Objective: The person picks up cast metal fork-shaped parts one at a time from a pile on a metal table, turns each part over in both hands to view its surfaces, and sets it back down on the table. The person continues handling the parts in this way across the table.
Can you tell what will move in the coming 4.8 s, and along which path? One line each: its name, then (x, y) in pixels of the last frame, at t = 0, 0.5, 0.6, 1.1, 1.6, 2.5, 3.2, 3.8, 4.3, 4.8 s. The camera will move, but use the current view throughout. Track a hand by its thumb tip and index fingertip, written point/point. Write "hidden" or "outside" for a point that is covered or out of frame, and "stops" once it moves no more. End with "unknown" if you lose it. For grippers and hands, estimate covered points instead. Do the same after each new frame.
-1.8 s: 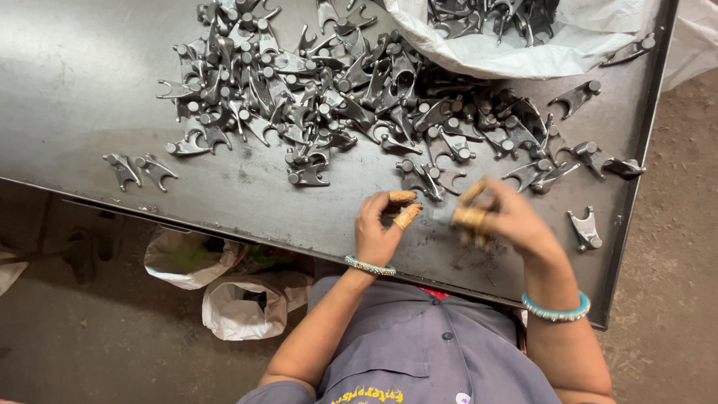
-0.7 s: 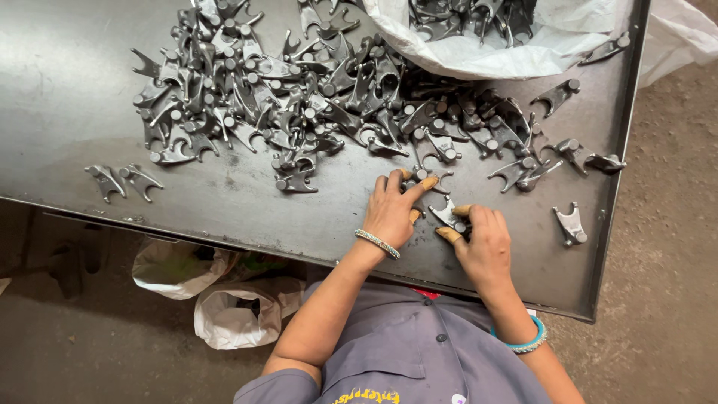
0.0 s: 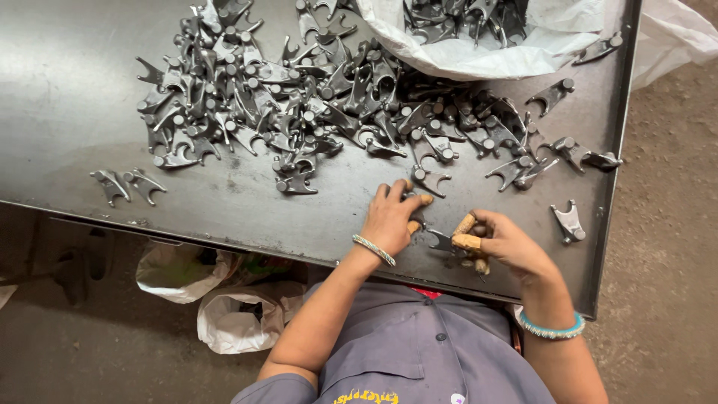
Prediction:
cast metal fork part: (417, 218) (412, 235) (413, 233) (427, 224) (426, 225) (450, 232) (459, 233) (468, 87) hidden hidden
cast metal fork part: (430, 182) (423, 176) (428, 184) (459, 201) (476, 118) hidden hidden hidden hidden hidden
cast metal fork part: hidden hidden hidden hidden hidden hidden (413, 186) (414, 190) (423, 207) (457, 223)
cast metal fork part: hidden hidden hidden hidden hidden hidden (411, 168) (404, 168) (406, 170) (415, 199)
left hand: (417, 226)/(428, 198) (414, 249)/(422, 220) (414, 248)/(419, 220) (433, 242)/(424, 207) (401, 212)/(386, 164) (385, 171)/(386, 115) (405, 208)/(399, 155) (385, 196)/(375, 160) (390, 188)/(408, 153) (408, 214)/(417, 186)
right hand: (457, 240)/(456, 238) (416, 188)/(417, 166) (421, 193)/(423, 176) (479, 198)/(475, 177) (479, 176)/(495, 138) (473, 235)/(479, 205) (476, 221)/(459, 220) (477, 170)/(480, 150) (416, 230)/(425, 214) (476, 235)/(470, 220)

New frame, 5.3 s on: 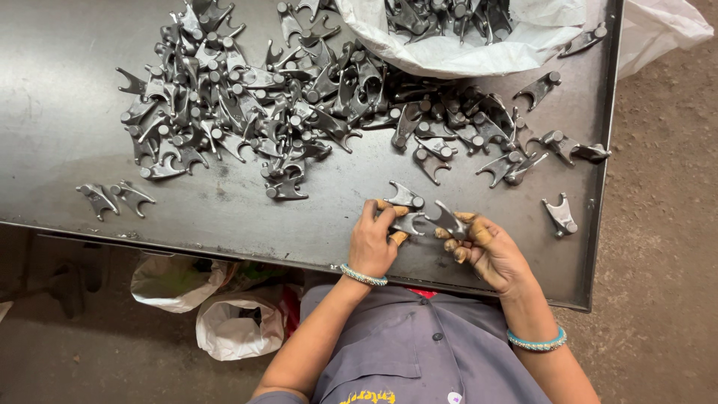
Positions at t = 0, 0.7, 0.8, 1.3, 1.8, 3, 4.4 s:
cast metal fork part: (431, 164) (424, 162) (434, 178) (448, 221) (451, 236) hidden hidden
left hand: (397, 231)/(402, 210) (405, 244)/(407, 227) (405, 244)/(408, 227) (407, 234)/(410, 213) (432, 247)/(431, 217) (404, 171)/(399, 145) (382, 226)/(386, 222)
right hand: (471, 222)/(453, 216) (418, 174)/(420, 151) (428, 186)/(428, 166) (449, 230)/(452, 211) (476, 238)/(478, 212) (414, 212)/(421, 187) (420, 235)/(425, 216)

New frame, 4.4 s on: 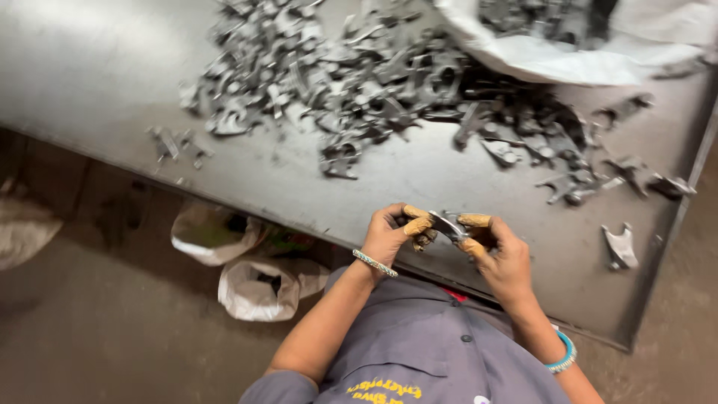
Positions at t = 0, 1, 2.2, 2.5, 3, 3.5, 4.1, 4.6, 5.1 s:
cast metal fork part: hidden (476, 209) (481, 237) (474, 233) hidden hidden hidden hidden hidden
cast metal fork part: (499, 153) (499, 153) (499, 153) (499, 153) (499, 153) (484, 217) (484, 233) (470, 248) hidden
cast metal fork part: (469, 125) (469, 125) (469, 125) (469, 125) (474, 118) (480, 168) (478, 216) (478, 216) (465, 210)
left hand: (425, 221)/(428, 218) (216, 294)/(190, 300) (456, 249)/(460, 249) (453, 248)/(449, 242) (457, 158)/(494, 115) (449, 170)/(475, 160) (447, 225)/(454, 207) (454, 232)/(455, 229) (467, 172)/(472, 144)
right hand: (462, 238)/(470, 220) (480, 218)/(491, 207) (476, 245)/(486, 218) (469, 237)/(479, 219) (492, 162)/(514, 132) (480, 232)/(495, 224) (509, 228)/(496, 233) (483, 240)/(478, 239) (462, 222)/(473, 200)

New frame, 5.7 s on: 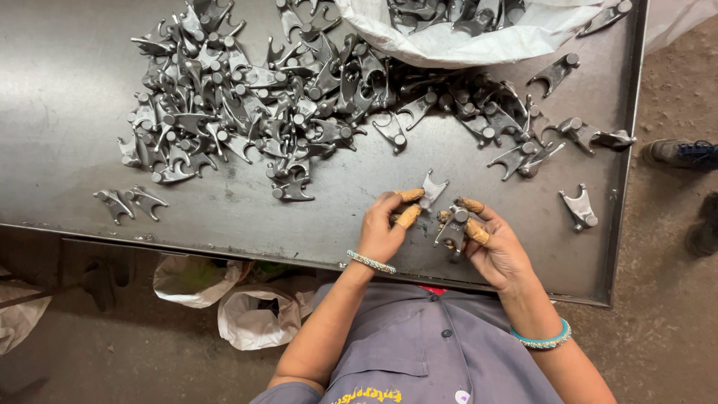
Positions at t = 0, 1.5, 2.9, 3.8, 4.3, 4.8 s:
cast metal fork part: (431, 192) (453, 216) hidden hidden hidden hidden
cast metal fork part: (390, 129) (422, 136) (429, 230) hidden hidden hidden
cast metal fork part: (417, 109) (417, 109) (417, 109) (441, 219) (455, 218) (438, 230)
cast metal fork part: hidden hidden (403, 173) (415, 191) (433, 198) (433, 198)
left hand: (410, 214)/(411, 198) (413, 144)/(419, 125) (422, 213)/(424, 208) (406, 204)/(405, 184) (410, 216)/(409, 195) (422, 211)/(433, 208)
right hand: (472, 225)/(464, 204) (472, 213)/(467, 215) (436, 244)/(452, 215) (445, 235)/(459, 226) (478, 212)/(466, 214) (444, 247)/(460, 226)

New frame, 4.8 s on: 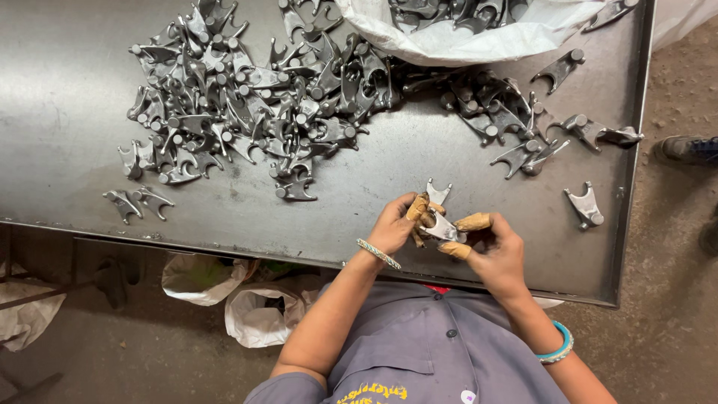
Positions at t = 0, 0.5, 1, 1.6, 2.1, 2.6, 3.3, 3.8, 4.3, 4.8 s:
cast metal fork part: (442, 229) (412, 179) hidden hidden hidden hidden hidden hidden hidden hidden
cast metal fork part: (436, 195) (436, 195) (419, 208) (448, 221) (436, 204) hidden hidden hidden hidden hidden
heap of metal fork parts: (251, 105) (251, 105) (251, 105) (251, 105) (251, 105) (251, 105) (225, 104) (324, 179) (317, 170) (317, 170)
left hand: (426, 209)/(437, 207) (425, 159)/(415, 165) (404, 178)/(404, 163) (419, 217)/(430, 204) (417, 205)/(415, 193) (256, 180)/(174, 149) (224, 162)/(185, 98) (333, 212)/(293, 151) (224, 67)/(178, 39) (238, 75)/(219, 52)
right hand: (448, 246)/(464, 225) (435, 236)/(456, 212) (418, 224)/(433, 208) (467, 223)/(459, 218) (453, 216)/(450, 202) (338, 176)/(337, 134) (293, 162)/(285, 121) (395, 200)/(370, 170) (439, 229)/(423, 193) (439, 223)/(421, 194)

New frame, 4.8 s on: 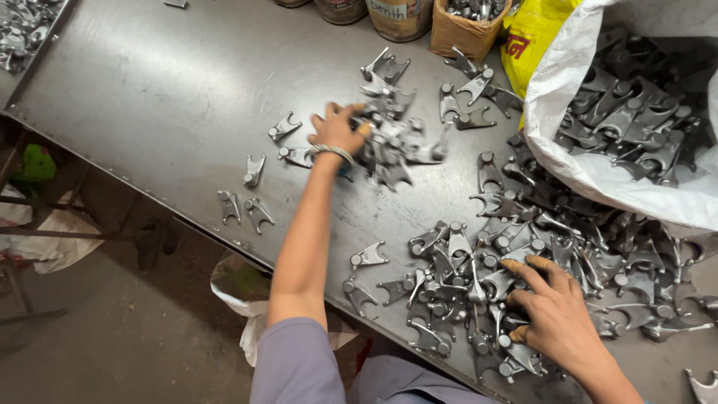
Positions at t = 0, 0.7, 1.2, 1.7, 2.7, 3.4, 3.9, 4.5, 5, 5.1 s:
cast metal fork part: hidden hidden hidden hidden hidden (481, 321) (545, 345) (545, 347) (524, 350) (525, 352)
left hand: (374, 126)/(365, 102) (341, 135)/(318, 121) (283, 162)/(261, 154) (429, 336)/(410, 276) (450, 284)/(454, 229) (483, 338)/(462, 279) (499, 328)/(488, 278) (496, 317)/(491, 285) (499, 341)/(503, 329) (497, 343)/(501, 333)
right hand: (521, 335)/(509, 297) (518, 329)/(509, 295) (514, 327)/(506, 291) (531, 372)/(558, 333) (510, 323)/(513, 298) (490, 314)/(496, 281) (556, 356)/(576, 334) (575, 367)/(581, 332) (556, 364)/(557, 334) (552, 364)/(551, 333)

